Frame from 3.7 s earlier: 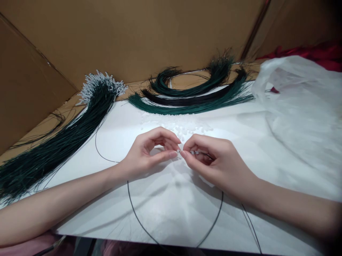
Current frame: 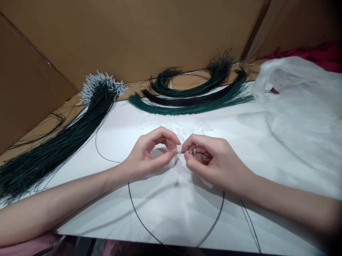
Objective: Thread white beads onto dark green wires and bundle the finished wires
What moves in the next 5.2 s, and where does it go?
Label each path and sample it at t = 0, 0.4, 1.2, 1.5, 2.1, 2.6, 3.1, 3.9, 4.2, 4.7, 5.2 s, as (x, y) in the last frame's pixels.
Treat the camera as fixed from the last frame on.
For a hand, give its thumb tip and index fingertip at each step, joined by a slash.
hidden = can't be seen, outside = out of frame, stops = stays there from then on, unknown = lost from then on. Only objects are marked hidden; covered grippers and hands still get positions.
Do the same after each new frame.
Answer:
pinch of small white beads: hidden hidden hidden (169, 132) (176, 149) (176, 148) (177, 149) stops
left hand: (176, 153)/(178, 145) (170, 136)/(174, 129) (166, 128)/(166, 131) (167, 131)/(167, 133) (177, 150)/(175, 138) (177, 150)/(175, 137) (177, 154)/(176, 142) (178, 155)/(175, 142) stops
right hand: (190, 158)/(187, 159) (186, 154)/(188, 160) (184, 153)/(187, 159) (184, 152)/(187, 159) (186, 152)/(189, 159) stops

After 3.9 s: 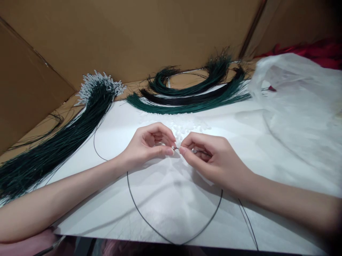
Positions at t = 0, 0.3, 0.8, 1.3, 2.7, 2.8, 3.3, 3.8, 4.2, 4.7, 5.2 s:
left hand: (175, 154)/(172, 142) (175, 155)/(172, 142) (176, 155)/(173, 142) (176, 156)/(173, 143) (179, 159)/(176, 150) (180, 158)/(177, 151) (179, 155)/(177, 152) (180, 157)/(178, 150) (180, 157)/(177, 146) (179, 159)/(177, 137) (178, 159)/(178, 139)

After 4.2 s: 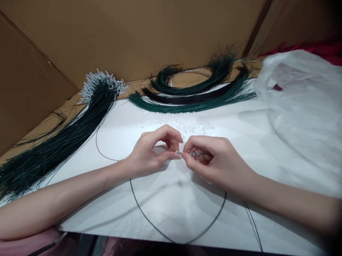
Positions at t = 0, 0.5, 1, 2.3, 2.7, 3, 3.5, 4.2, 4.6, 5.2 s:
left hand: (183, 156)/(180, 145) (182, 158)/(180, 137) (181, 158)/(181, 138) (182, 157)/(182, 140) (181, 158)/(183, 143) stops

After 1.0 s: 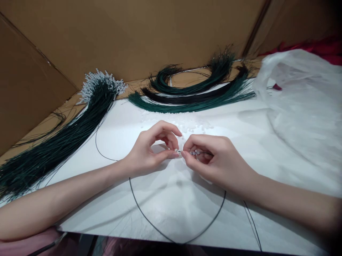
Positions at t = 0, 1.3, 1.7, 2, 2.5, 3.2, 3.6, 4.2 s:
left hand: (180, 158)/(180, 138) (181, 157)/(181, 140) (180, 158)/(183, 143) stops

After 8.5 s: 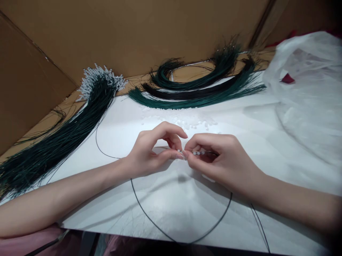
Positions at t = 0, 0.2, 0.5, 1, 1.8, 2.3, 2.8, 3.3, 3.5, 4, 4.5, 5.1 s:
right hand: (190, 156)/(191, 163) (189, 156)/(191, 164) (187, 156)/(190, 163) (182, 154)/(187, 161) (183, 155)/(187, 163) (185, 156)/(188, 163) (184, 156)/(188, 163) (186, 153)/(190, 160) (187, 152)/(190, 160) (186, 151)/(190, 160) (186, 153)/(190, 161) (187, 155)/(189, 163)

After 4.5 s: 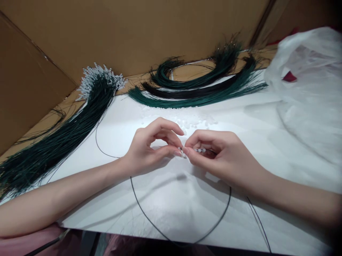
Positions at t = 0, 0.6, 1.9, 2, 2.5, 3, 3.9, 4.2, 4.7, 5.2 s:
left hand: (183, 156)/(182, 135) (185, 159)/(187, 140) (183, 158)/(185, 136) (184, 158)/(185, 136) (185, 158)/(186, 138) (187, 162)/(186, 137) (181, 151)/(184, 133) (183, 153)/(185, 135) (180, 150)/(184, 133) (180, 154)/(184, 134)

